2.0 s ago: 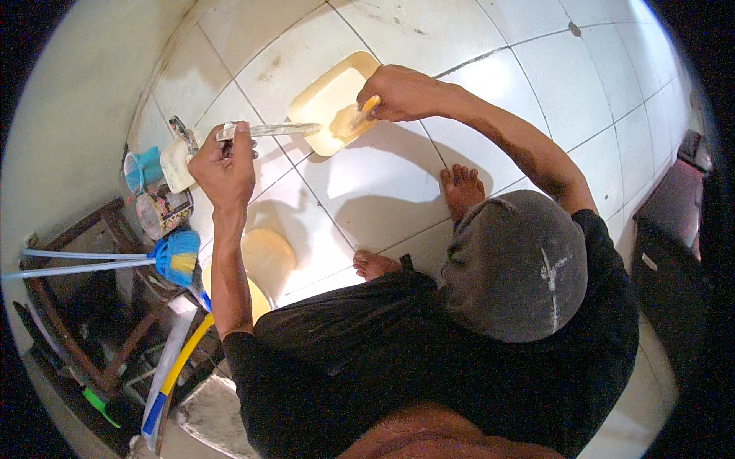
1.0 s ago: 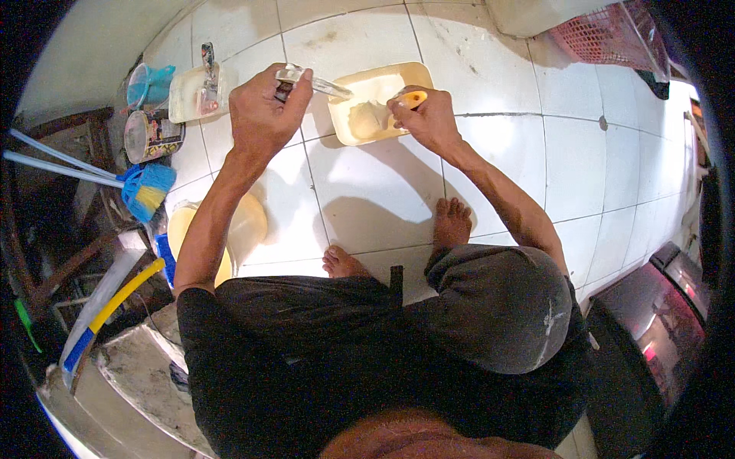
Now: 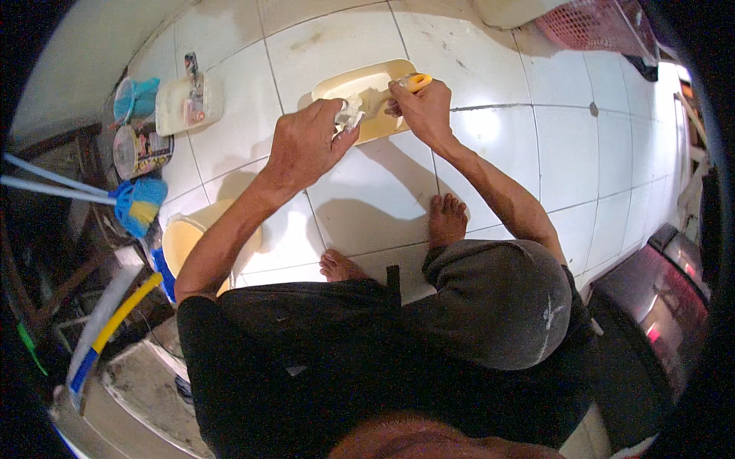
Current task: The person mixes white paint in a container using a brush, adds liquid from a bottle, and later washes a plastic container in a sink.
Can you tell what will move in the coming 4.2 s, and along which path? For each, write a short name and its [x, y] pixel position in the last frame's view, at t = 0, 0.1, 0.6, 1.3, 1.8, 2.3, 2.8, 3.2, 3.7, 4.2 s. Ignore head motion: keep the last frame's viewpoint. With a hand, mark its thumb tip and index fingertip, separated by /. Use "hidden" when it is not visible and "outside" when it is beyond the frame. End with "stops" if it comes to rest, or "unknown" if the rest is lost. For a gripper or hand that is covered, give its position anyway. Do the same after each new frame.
yellow-handled paintbrush: [396, 90] [396, 89] [404, 83] [406, 89] [410, 84] [407, 81] [362, 121] [359, 128] [399, 97] [414, 99]
paint-stained paintbrush: [349, 115] [355, 118] [357, 131] [340, 103] [348, 119] [317, 94] [297, 90] [297, 86] [295, 77] [313, 65]
left hand: [356, 130]/[341, 108] [359, 140]/[349, 112] [358, 153]/[350, 125] [344, 115]/[329, 97] [351, 132]/[337, 112] [315, 99]/[307, 88] [295, 88]/[281, 87] [298, 86]/[281, 86] [309, 84]/[291, 74] [321, 76]/[300, 86]
right hand: [393, 86]/[397, 92] [393, 86]/[397, 92] [399, 81]/[403, 88] [402, 85]/[404, 91] [407, 79]/[407, 85] [406, 87]/[414, 77] [365, 128]/[368, 119] [361, 139]/[360, 127] [394, 103]/[397, 95] [411, 108]/[409, 96]

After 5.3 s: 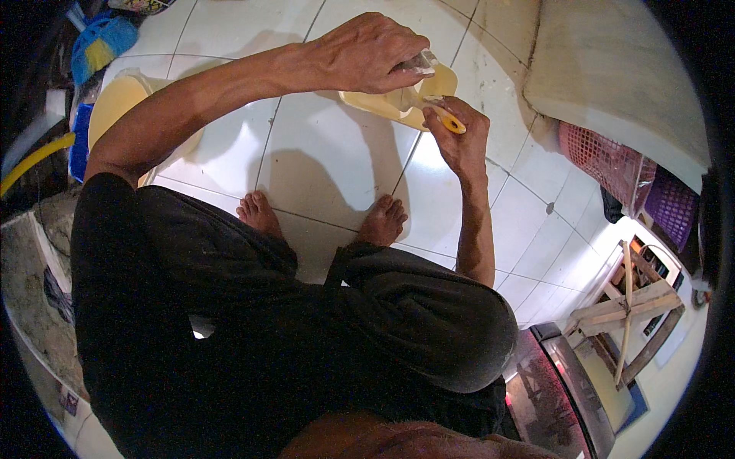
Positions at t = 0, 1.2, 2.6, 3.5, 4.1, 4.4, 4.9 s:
yellow-handled paintbrush: [436, 111] [429, 85] [448, 88] [391, 97] [430, 89] [395, 98] [442, 97]
paint-stained paintbrush: [418, 69] [367, 42] [370, 20] [375, 20] [382, 30] [385, 36] [390, 45]
left hand: [412, 75]/[410, 56] [370, 30]/[359, 25] [373, 6]/[357, 5] [378, 4]/outside [400, 7]/[355, 10] [406, 11]/[362, 11] [402, 15]/[362, 11]
right hand: [429, 111]/[430, 105] [420, 87]/[436, 92] [442, 83]/[449, 88] [385, 101]/[393, 101] [420, 85]/[429, 82] [388, 97]/[395, 97] [439, 93]/[442, 96]

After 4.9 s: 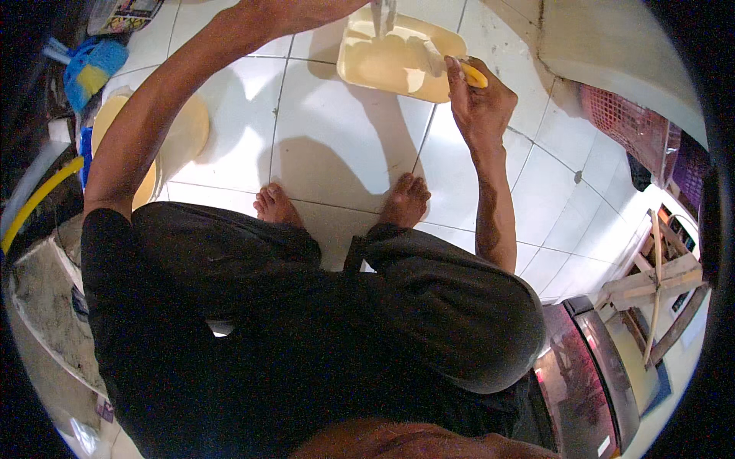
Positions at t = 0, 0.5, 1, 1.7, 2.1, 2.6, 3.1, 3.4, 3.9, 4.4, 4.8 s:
yellow-handled paintbrush: [454, 67] [409, 64] [438, 74] [390, 71] [434, 75] [419, 66] [409, 82] [450, 56] [445, 79] [418, 64] [463, 65]
paint-stained paintbrush: [384, 14] [388, 9] [381, 3] [386, 3] outside [378, 1] outside [374, 1] outside outside outside
right hand: [450, 62]/[454, 65] [405, 65]/[413, 65] [432, 75]/[438, 73] [384, 75]/[395, 72] [429, 77]/[436, 75] [412, 68]/[422, 66] [408, 85]/[418, 82] [444, 58]/[456, 63] [435, 68]/[442, 81] [410, 50]/[408, 64] [452, 48]/[451, 56]

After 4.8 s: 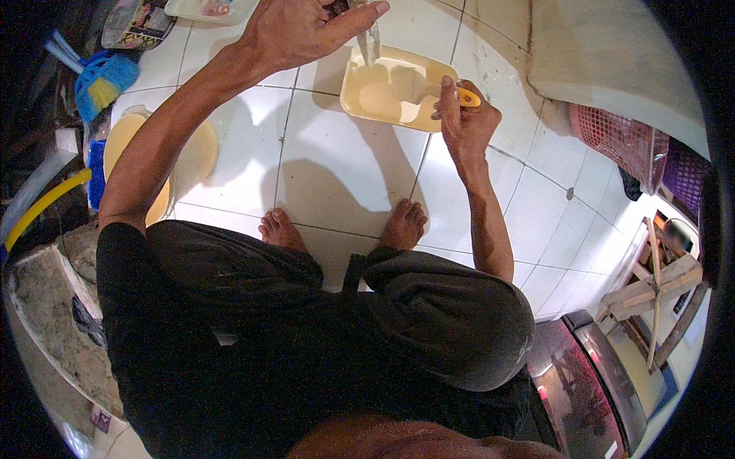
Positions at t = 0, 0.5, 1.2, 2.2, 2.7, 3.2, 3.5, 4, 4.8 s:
yellow-handled paintbrush: [454, 95] [406, 72] [420, 102] [442, 88] [389, 104] [404, 95] [442, 89] [416, 99] [404, 95]
left hand: [376, 10]/[338, 12] [374, 12]/[338, 14] [372, 16]/[353, 12] [376, 19]/[352, 12] [372, 20]/[347, 17] [371, 13]/[344, 10] [366, 12]/[342, 13] [369, 16]/[348, 12] [365, 14]/[340, 19]
right hand: [443, 80]/[443, 87] [400, 75]/[407, 71] [419, 106]/[420, 103] [434, 92]/[444, 90] [385, 108]/[390, 106] [401, 97]/[404, 93] [435, 88]/[441, 87] [411, 100]/[419, 98] [399, 97]/[402, 95]

